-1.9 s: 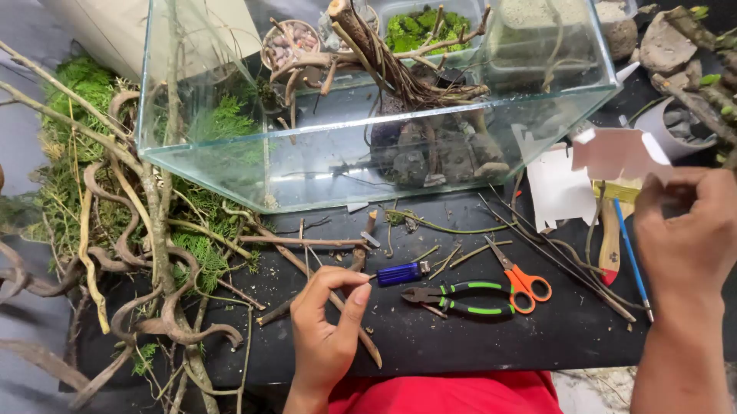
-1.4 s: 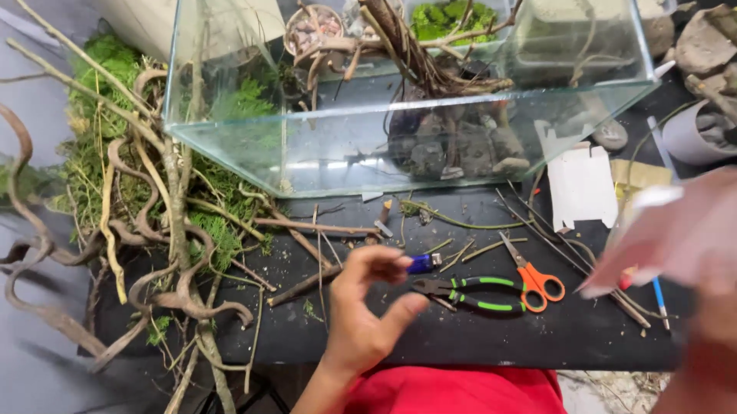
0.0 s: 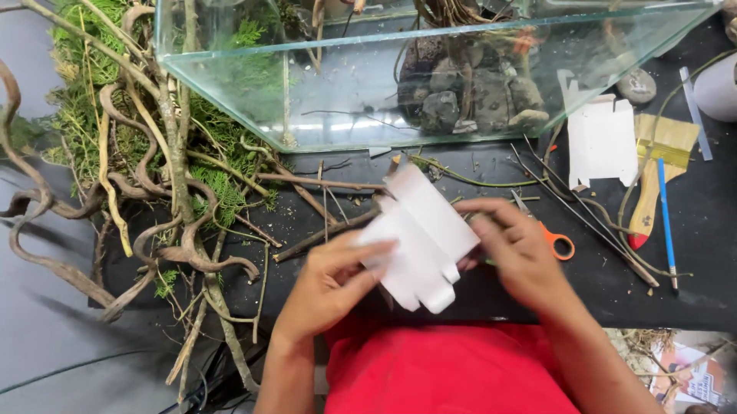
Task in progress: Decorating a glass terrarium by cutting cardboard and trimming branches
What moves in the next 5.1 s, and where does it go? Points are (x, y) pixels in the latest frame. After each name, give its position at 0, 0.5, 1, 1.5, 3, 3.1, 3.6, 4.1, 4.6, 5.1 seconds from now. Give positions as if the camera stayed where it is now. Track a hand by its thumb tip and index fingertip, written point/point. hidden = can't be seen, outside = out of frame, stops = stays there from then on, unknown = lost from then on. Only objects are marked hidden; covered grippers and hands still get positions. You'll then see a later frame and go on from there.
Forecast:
flattened white and pink cardboard box: (418, 236) (291, 215) (239, 221) (380, 194) (398, 207) (397, 209) (398, 202) (404, 210) (422, 215) (417, 210)
orange-handled scissors: (541, 231) (541, 231) (541, 231) (532, 232) (515, 228) (493, 253) (448, 272) (454, 261) (511, 217) (509, 214)
left hand: (379, 269)/(390, 243) (293, 228)/(272, 204) (249, 230)/(218, 211) (363, 226)/(345, 191) (418, 249)/(405, 205) (416, 247)/(403, 206) (423, 242)/(405, 203) (404, 239)/(407, 206) (414, 244)/(415, 206) (426, 249)/(418, 208)
right hand: (476, 225)/(462, 210) (484, 278)/(480, 233) (492, 266)/(497, 228) (553, 257)/(563, 246) (501, 266)/(498, 229) (487, 287)/(476, 256) (459, 307)/(445, 293) (464, 296)/(443, 280) (475, 231)/(515, 195) (470, 229)/(510, 191)

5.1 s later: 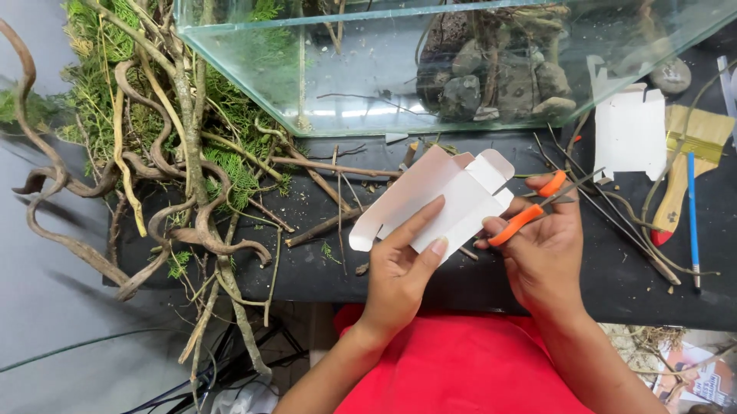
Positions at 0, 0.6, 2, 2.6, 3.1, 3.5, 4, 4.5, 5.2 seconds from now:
flattened white and pink cardboard box: (435, 200) (434, 193) (420, 197) (410, 195) (412, 198) (411, 201) (414, 200) (416, 195) (421, 201)
orange-handled scissors: (540, 206) (539, 208) (468, 245) (476, 241) (476, 242) (475, 241) (474, 240) (479, 243) (483, 244)
right hand: (490, 221)/(533, 184) (487, 220)/(529, 187) (469, 278)/(456, 282) (470, 275)/(454, 265) (472, 275)/(456, 270) (464, 274)/(458, 274) (465, 276)/(459, 276) (472, 278)/(461, 281) (487, 282)/(464, 277)

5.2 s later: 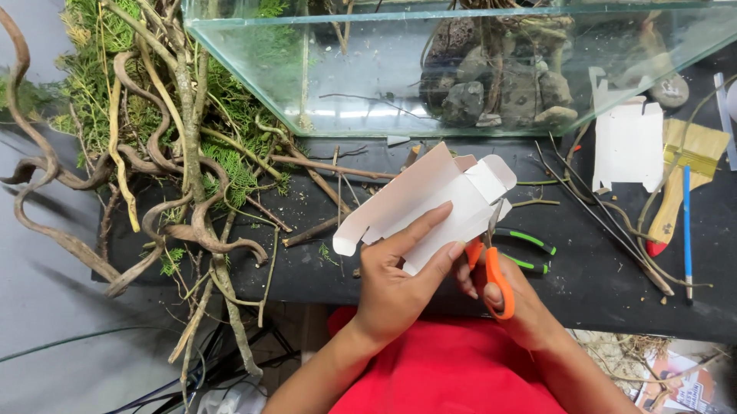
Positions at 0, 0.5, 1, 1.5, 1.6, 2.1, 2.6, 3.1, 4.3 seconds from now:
flattened white and pink cardboard box: (426, 205) (429, 201) (436, 197) (457, 168) (451, 169) (457, 161) (452, 170) (454, 166) (468, 176)
orange-handled scissors: (486, 250) (491, 257) (491, 265) (490, 259) (486, 258) (475, 263) (474, 263) (475, 264) (484, 267)
left hand: (456, 247)/(447, 210) (453, 245)/(451, 207) (450, 249)/(456, 208) (431, 229)/(404, 185) (425, 225)/(379, 173) (444, 223)/(428, 187) (451, 230)/(446, 194) (450, 235)/(447, 193) (454, 244)/(455, 199)
right hand: (490, 288)/(466, 282) (480, 289)/(481, 296) (484, 296)/(496, 310) (484, 291)/(492, 305) (479, 288)/(487, 304) (473, 297)/(475, 310) (471, 296)/(472, 310) (472, 298)/(473, 310) (487, 304)/(488, 310)

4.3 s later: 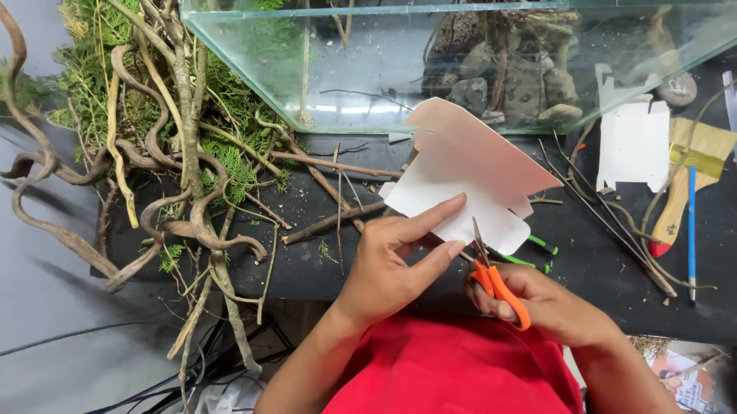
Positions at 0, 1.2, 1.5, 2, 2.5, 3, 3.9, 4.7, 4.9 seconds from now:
flattened white and pink cardboard box: (472, 176) (480, 172) (484, 173) (464, 170) (473, 174) (489, 179) (495, 170) (507, 181) (506, 184)
left hand: (457, 245)/(459, 199) (462, 246)/(467, 193) (468, 245)/(466, 185) (470, 241)/(454, 183) (462, 249)/(457, 188) (457, 253)/(471, 191) (466, 232)/(452, 189) (463, 238)/(460, 187) (463, 241)/(464, 191)
right hand: (490, 306)/(490, 312) (490, 299)/(494, 308) (501, 298)/(496, 314) (491, 294)/(472, 299) (487, 304)/(490, 310) (496, 308)/(506, 320) (478, 293)/(479, 304) (481, 302)/(491, 320) (489, 308)/(494, 317)

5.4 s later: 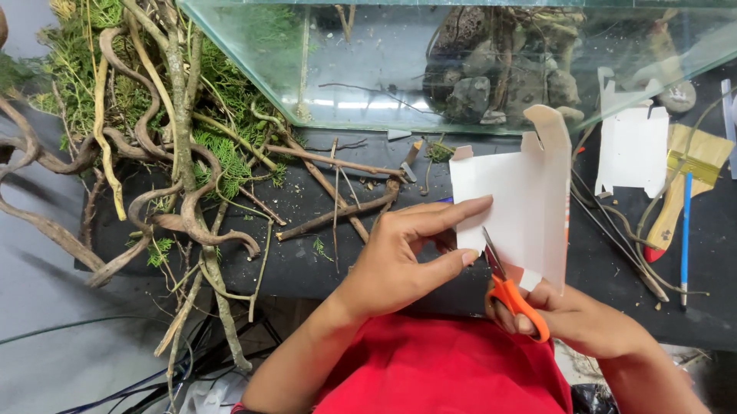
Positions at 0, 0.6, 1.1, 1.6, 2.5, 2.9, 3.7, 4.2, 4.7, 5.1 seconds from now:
flattened white and pink cardboard box: (518, 205) (538, 219) (532, 233) (523, 211) (478, 156) (485, 160) (475, 164) (471, 165) stops
orange-handled scissors: (504, 283) (504, 287) (506, 297) (510, 287) (484, 252) (484, 249) (479, 250) (473, 249) stops
left hand: (471, 252)/(487, 199) (466, 257)/(495, 209) (462, 266)/(497, 220) (462, 229)/(482, 206) (451, 208)/(453, 172) (459, 214)/(459, 177) (455, 216)/(452, 182) (452, 215)/(448, 182) stops
right hand: (509, 320)/(510, 325) (505, 323)/(511, 333) (514, 324)/(519, 336) (522, 328)/(514, 326) (484, 290)/(482, 288) (485, 288)/(482, 287) (481, 287)/(488, 290) (472, 284)/(485, 292) (468, 284)/(471, 291) (461, 276)/(475, 290)

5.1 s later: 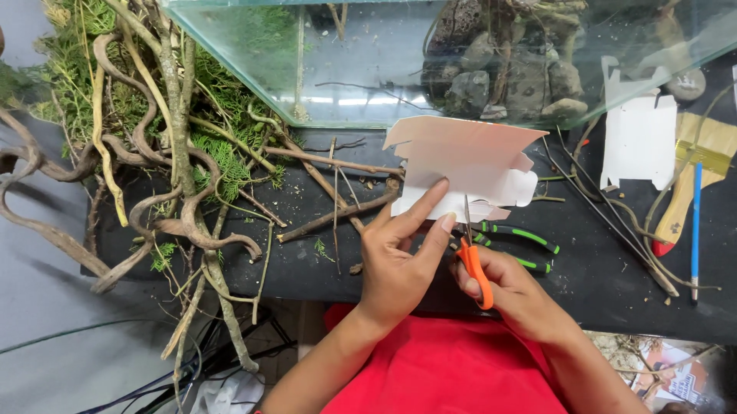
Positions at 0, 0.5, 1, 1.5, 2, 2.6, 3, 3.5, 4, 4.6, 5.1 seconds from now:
flattened white and pink cardboard box: (463, 168) (459, 169) (455, 167) (452, 166) (439, 160) (447, 168) (445, 187) (299, 172) (406, 177) (422, 181) (422, 181)
orange-handled scissors: (469, 247) (465, 246) (463, 246) (460, 242) (468, 266) (491, 231) (496, 226) (621, 217) (632, 179) (536, 192) (525, 199)
small round cardboard piece: hidden hidden hidden hidden (464, 198) (464, 210) (459, 230) (552, 224) (557, 194) (482, 213) (478, 221)
left hand: (447, 220)/(440, 184) (447, 219)/(438, 185) (448, 220)/(436, 184) (448, 220)/(436, 185) (434, 210)/(422, 177) (446, 215)/(427, 185) (442, 219)/(433, 205) (306, 196)/(285, 176) (388, 207)/(382, 180) (480, 231)/(469, 186) (474, 232)/(475, 219)
right hand: (461, 277)/(476, 291) (455, 275)/(468, 290) (452, 275)/(464, 289) (449, 270)/(460, 286) (465, 307)/(449, 291) (470, 220)/(491, 204) (467, 238)/(509, 204) (565, 228)/(621, 201) (573, 195)/(639, 167) (497, 217)/(539, 172) (485, 230)/(515, 183)

